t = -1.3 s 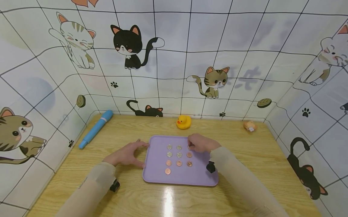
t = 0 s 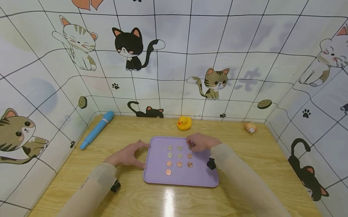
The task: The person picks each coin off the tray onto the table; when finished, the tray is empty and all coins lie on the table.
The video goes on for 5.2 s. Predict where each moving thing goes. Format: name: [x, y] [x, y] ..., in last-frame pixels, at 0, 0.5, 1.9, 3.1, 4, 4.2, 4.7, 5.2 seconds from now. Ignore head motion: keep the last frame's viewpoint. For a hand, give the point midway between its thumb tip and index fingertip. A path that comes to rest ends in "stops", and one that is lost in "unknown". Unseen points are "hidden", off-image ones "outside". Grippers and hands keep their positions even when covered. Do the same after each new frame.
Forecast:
small silver coin: [190, 148] [190, 148] [191, 148] [213, 144] [219, 147] stops
right hand: [193, 148] [194, 149] [194, 149] [216, 144] [221, 147] stops

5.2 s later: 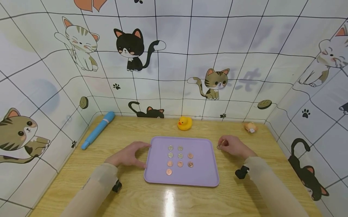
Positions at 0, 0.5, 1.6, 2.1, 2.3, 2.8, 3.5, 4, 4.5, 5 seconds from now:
right hand: [222, 147] [222, 147] [191, 147] [182, 148] stops

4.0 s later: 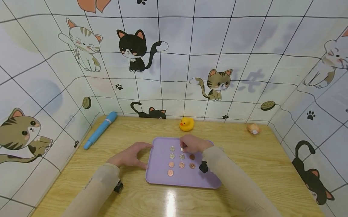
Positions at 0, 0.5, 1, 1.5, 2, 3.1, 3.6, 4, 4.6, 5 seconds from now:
small silver coin: [182, 149] [183, 148] [184, 148] [187, 148] [191, 148] [226, 146] [229, 148] stops
right hand: [185, 150] [184, 150] [185, 149] [188, 150] [192, 149] [227, 146] [230, 148] stops

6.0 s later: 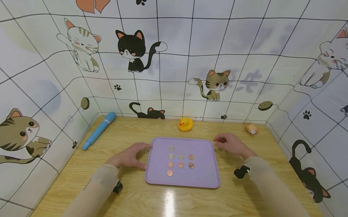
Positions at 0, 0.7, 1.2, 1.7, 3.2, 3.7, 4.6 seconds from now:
small silver coin: [171, 148] [171, 148] [171, 148] [171, 148] [173, 148] [175, 147] [179, 149]
right hand: [217, 142] [190, 148] [180, 149] [173, 149] [175, 150] [176, 149] [182, 148]

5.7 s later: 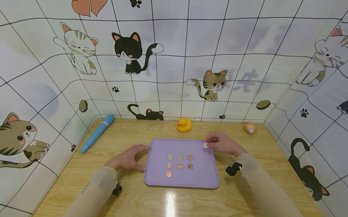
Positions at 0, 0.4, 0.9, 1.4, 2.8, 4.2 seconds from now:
small silver coin: [206, 145] [217, 146] [228, 147] [233, 149] [233, 150] hidden
right hand: [209, 145] [220, 145] [230, 145] [235, 148] [234, 147] [201, 150]

